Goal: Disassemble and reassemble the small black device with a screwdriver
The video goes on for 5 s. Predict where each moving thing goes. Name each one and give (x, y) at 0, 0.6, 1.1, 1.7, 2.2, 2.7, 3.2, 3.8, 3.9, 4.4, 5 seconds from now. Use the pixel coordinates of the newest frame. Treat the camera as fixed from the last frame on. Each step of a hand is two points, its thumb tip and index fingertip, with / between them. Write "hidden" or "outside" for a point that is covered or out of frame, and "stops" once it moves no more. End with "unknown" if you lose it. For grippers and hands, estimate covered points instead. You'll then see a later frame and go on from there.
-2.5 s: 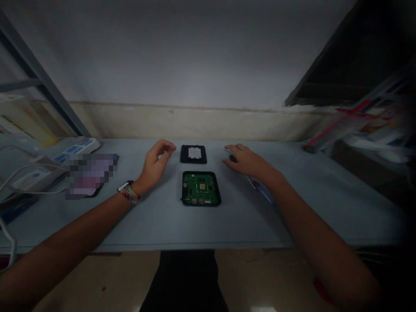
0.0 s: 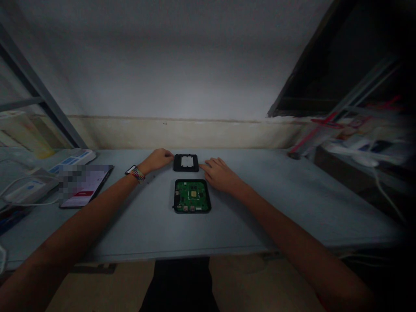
black device cover with label: (186, 162) (187, 162) (188, 152) (208, 164) (192, 189) (190, 194) (189, 194) (191, 194) (191, 194) (187, 194) (191, 194)
left hand: (172, 159)/(173, 161) (179, 158)/(180, 155) (178, 149)/(184, 139) (201, 156)/(204, 148) (166, 139)/(178, 140) (180, 162)/(189, 162) (181, 163)/(190, 164) (180, 157)/(188, 157) (178, 152)/(187, 152) (179, 150)/(186, 151) (212, 184)/(206, 166)
right hand: (206, 172)/(200, 166) (205, 172)/(199, 165) (212, 154)/(207, 156) (215, 151)/(193, 156) (190, 206)/(182, 176) (190, 214)/(178, 183) (190, 216)/(177, 183) (191, 180)/(182, 169) (190, 180)/(181, 167) (179, 202)/(171, 184) (219, 158)/(224, 157)

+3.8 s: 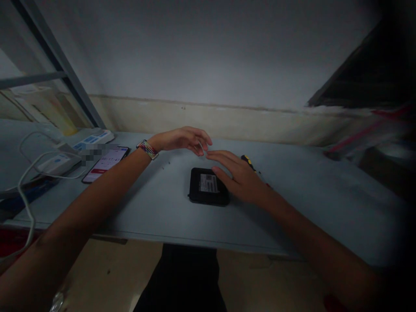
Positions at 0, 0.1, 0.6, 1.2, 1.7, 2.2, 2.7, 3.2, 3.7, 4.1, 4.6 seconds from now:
black and yellow screwdriver: (248, 162) (248, 162) (248, 162) (247, 164) (246, 158) (252, 150) (207, 149) (196, 153) (195, 154) (197, 152) (200, 151)
left hand: (200, 144)/(209, 145) (199, 139)/(209, 139) (200, 137)/(206, 139) (232, 178)/(225, 158) (228, 180)/(230, 166) (225, 176)/(223, 173) (169, 156)/(171, 155) (166, 164)/(170, 164) (165, 162)/(168, 162) (171, 164)/(174, 159) (173, 163)/(174, 161)
right hand: (211, 171)/(201, 158) (210, 171)/(200, 156) (195, 192)/(187, 173) (242, 150)/(247, 150) (234, 152)/(237, 155) (241, 131)/(245, 143) (208, 141)/(210, 148) (193, 147)/(195, 150) (192, 148)/(194, 151) (197, 146)/(198, 149) (201, 144)/(201, 148)

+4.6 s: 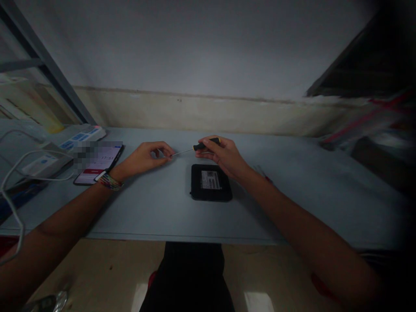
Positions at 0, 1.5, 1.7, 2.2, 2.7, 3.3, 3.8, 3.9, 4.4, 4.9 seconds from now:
black and yellow screwdriver: (201, 146) (201, 144) (198, 144) (203, 141) (238, 132) (233, 142) (228, 145) (228, 144) (229, 146) (226, 148)
left hand: (172, 159)/(172, 157) (171, 159)/(172, 157) (171, 159)/(172, 157) (172, 163)/(176, 151) (211, 198)/(211, 163) (220, 202)/(221, 170) stops
right hand: (202, 139)/(201, 143) (201, 145)/(208, 139) (203, 143)/(205, 136) (209, 137)/(209, 129) (240, 120)/(241, 116) (233, 134)/(235, 127) (228, 138)/(230, 129) (229, 138)/(230, 130) (232, 140)/(232, 131) (228, 146)/(228, 135)

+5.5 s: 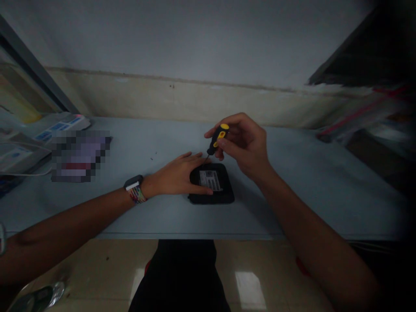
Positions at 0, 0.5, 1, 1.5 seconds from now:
right hand: (213, 141)/(222, 130) (223, 127)/(214, 122) (225, 126)/(210, 124) (222, 125)/(211, 126)

